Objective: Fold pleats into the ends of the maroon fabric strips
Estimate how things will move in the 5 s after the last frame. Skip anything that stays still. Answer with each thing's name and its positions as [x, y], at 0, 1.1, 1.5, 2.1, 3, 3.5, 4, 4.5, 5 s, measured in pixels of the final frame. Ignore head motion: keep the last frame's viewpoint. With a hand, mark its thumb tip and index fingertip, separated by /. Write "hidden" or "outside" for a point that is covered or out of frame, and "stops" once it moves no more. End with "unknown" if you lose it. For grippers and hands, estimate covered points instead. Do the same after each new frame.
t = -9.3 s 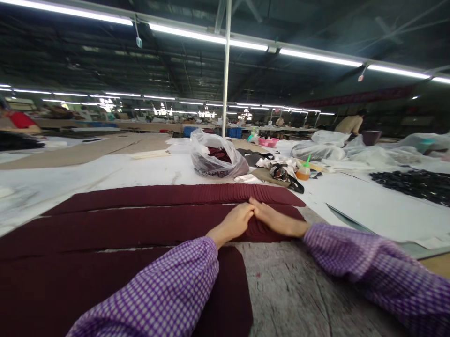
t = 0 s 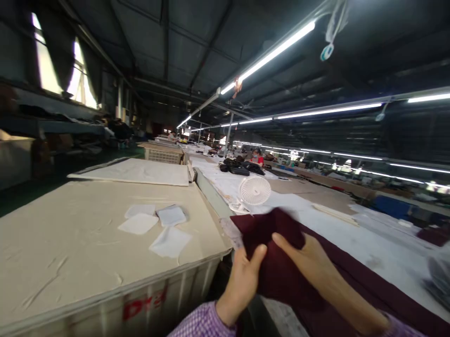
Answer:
stack of maroon fabric pieces: [276, 253] [250, 265] [254, 265] [249, 268] [251, 264] [243, 259] [237, 248] [244, 259] [252, 262]
single maroon fabric piece: hidden hidden hidden hidden hidden hidden [199, 236] [189, 250] [189, 250]
right hand: [274, 239]/[270, 241] [260, 248]/[252, 242] [264, 243]/[254, 242] [258, 246]/[249, 241] [259, 237]/[255, 213] [248, 245]/[246, 240] [237, 233]/[237, 231] [245, 237]/[245, 235] [254, 248]/[245, 246]

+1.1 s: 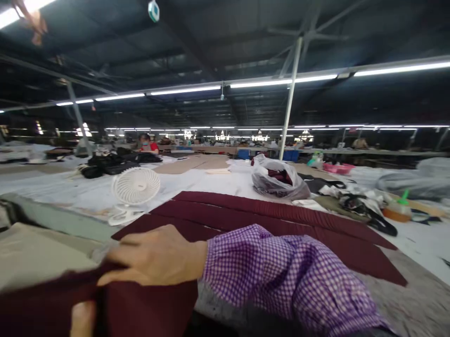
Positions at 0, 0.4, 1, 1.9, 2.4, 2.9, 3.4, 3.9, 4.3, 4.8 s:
stack of maroon fabric pieces: [105, 304] [109, 301] [111, 305] [109, 300] [100, 301] [102, 286] [110, 294] [111, 295] [126, 300] [116, 299]
single maroon fabric piece: hidden hidden hidden hidden hidden [24, 325] outside stops
right hand: [119, 268]/[107, 270] [120, 260]/[106, 268] [120, 266]/[106, 269] [115, 256]/[101, 229] [100, 279]/[105, 269] [91, 269]/[98, 262] [101, 267]/[105, 262] [107, 277]/[94, 284] [100, 269]/[95, 274] [99, 274]/[99, 269]

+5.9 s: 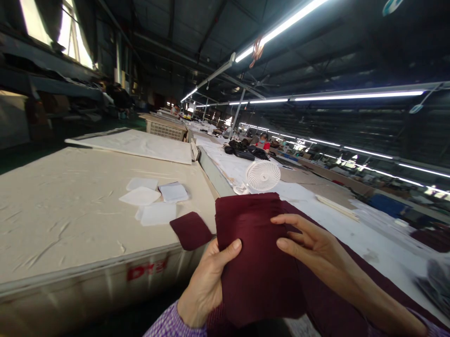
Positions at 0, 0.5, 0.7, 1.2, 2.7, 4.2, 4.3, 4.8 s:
stack of maroon fabric pieces: [257, 256] [258, 258] [259, 260] [260, 259] [259, 260] [247, 250] [251, 251] [254, 254]
left hand: [242, 243]/[244, 230] [250, 249]/[249, 239] [249, 248]/[248, 238] [251, 247]/[251, 238] [251, 252]/[254, 239] [239, 237]/[240, 228] [242, 238]/[242, 229] [244, 240]/[243, 233]
right hand: [276, 240]/[270, 223] [265, 239]/[262, 240] [266, 240]/[268, 245] [271, 244]/[267, 227] [267, 249]/[261, 234] [263, 245]/[257, 245] [262, 242]/[257, 245] [264, 240]/[258, 248]

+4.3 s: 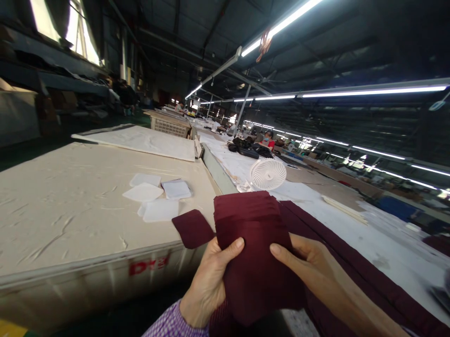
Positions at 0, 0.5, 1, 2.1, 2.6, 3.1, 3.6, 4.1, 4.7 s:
stack of maroon fabric pieces: [256, 255] [259, 258] [259, 261] [263, 262] [261, 261] [261, 261] [264, 263] [261, 263] [265, 264]
left hand: [246, 240]/[247, 230] [248, 243]/[248, 235] [250, 246]/[249, 237] [254, 247]/[254, 238] [252, 245]/[251, 237] [252, 247]/[253, 239] [254, 247]/[253, 240] stops
right hand: [268, 246]/[262, 248] [270, 244]/[263, 251] [273, 240]/[269, 225] [275, 239]/[294, 250] [275, 238]/[274, 215] [273, 242]/[270, 242] [275, 243]/[274, 242] [273, 242]/[267, 234] [278, 242]/[274, 236]

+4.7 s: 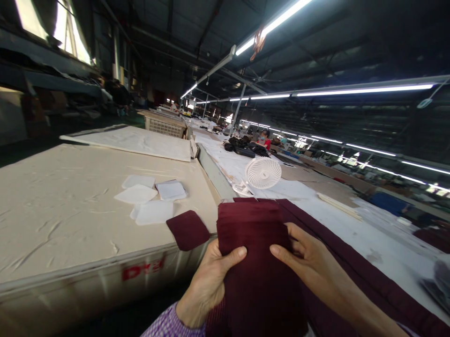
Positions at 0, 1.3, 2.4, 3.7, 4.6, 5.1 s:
stack of maroon fabric pieces: [258, 266] [256, 265] [264, 266] [250, 262] [247, 257] [253, 260]
left hand: [249, 249]/[248, 242] [247, 251]/[245, 240] [258, 266]/[264, 249] [238, 243]/[236, 233] [236, 241]/[233, 229] [245, 248]/[238, 235]
right hand: [271, 243]/[268, 236] [268, 248]/[271, 260] [268, 253]/[266, 234] [263, 263]/[274, 285] [265, 254]/[253, 245] [268, 244]/[257, 247]

